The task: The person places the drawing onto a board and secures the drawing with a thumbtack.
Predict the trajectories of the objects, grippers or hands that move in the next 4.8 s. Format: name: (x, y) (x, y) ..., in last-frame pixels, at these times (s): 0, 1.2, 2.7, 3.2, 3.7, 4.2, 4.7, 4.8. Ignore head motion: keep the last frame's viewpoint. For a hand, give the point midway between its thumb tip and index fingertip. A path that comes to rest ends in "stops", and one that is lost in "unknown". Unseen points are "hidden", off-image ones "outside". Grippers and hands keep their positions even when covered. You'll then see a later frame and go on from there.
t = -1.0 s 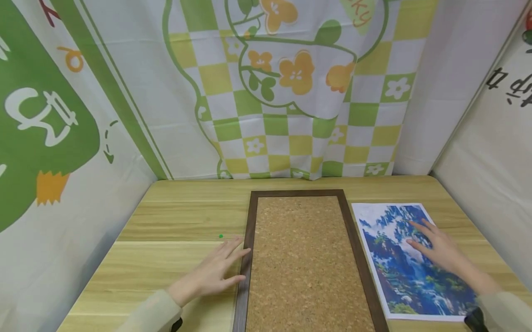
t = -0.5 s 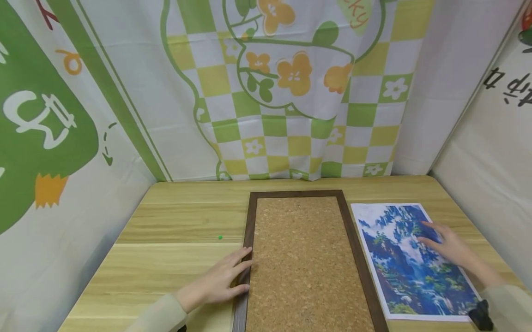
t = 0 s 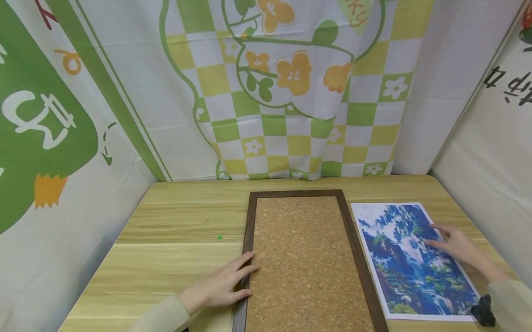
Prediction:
blue landscape drawing: (409, 259) (409, 259) hidden hidden (417, 237) (396, 232) (356, 241) (349, 243)

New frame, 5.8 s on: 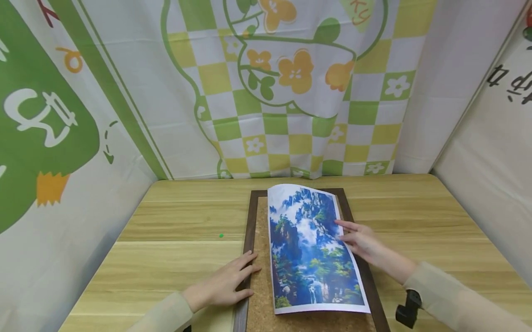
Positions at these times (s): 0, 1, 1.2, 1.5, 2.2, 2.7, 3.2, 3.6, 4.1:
blue landscape drawing: (313, 249) (309, 260) stops
right hand: (329, 227) (330, 236) stops

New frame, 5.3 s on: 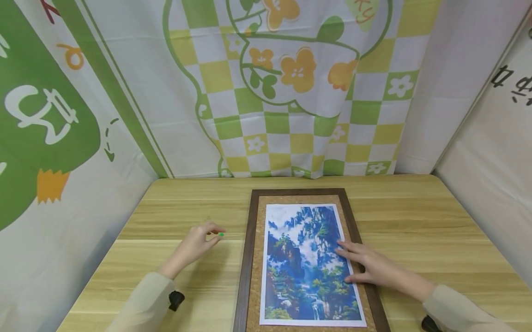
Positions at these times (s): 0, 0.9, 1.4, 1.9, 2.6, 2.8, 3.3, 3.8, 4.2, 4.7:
green thumbtack: (222, 234) (222, 234) (221, 234) (221, 234) (233, 223) (241, 219) (262, 209) (283, 206) (296, 205) (301, 206)
left hand: (218, 233) (216, 229) (217, 231) (217, 232) (228, 222) (235, 217) (256, 209) (276, 204) (287, 203) (294, 203)

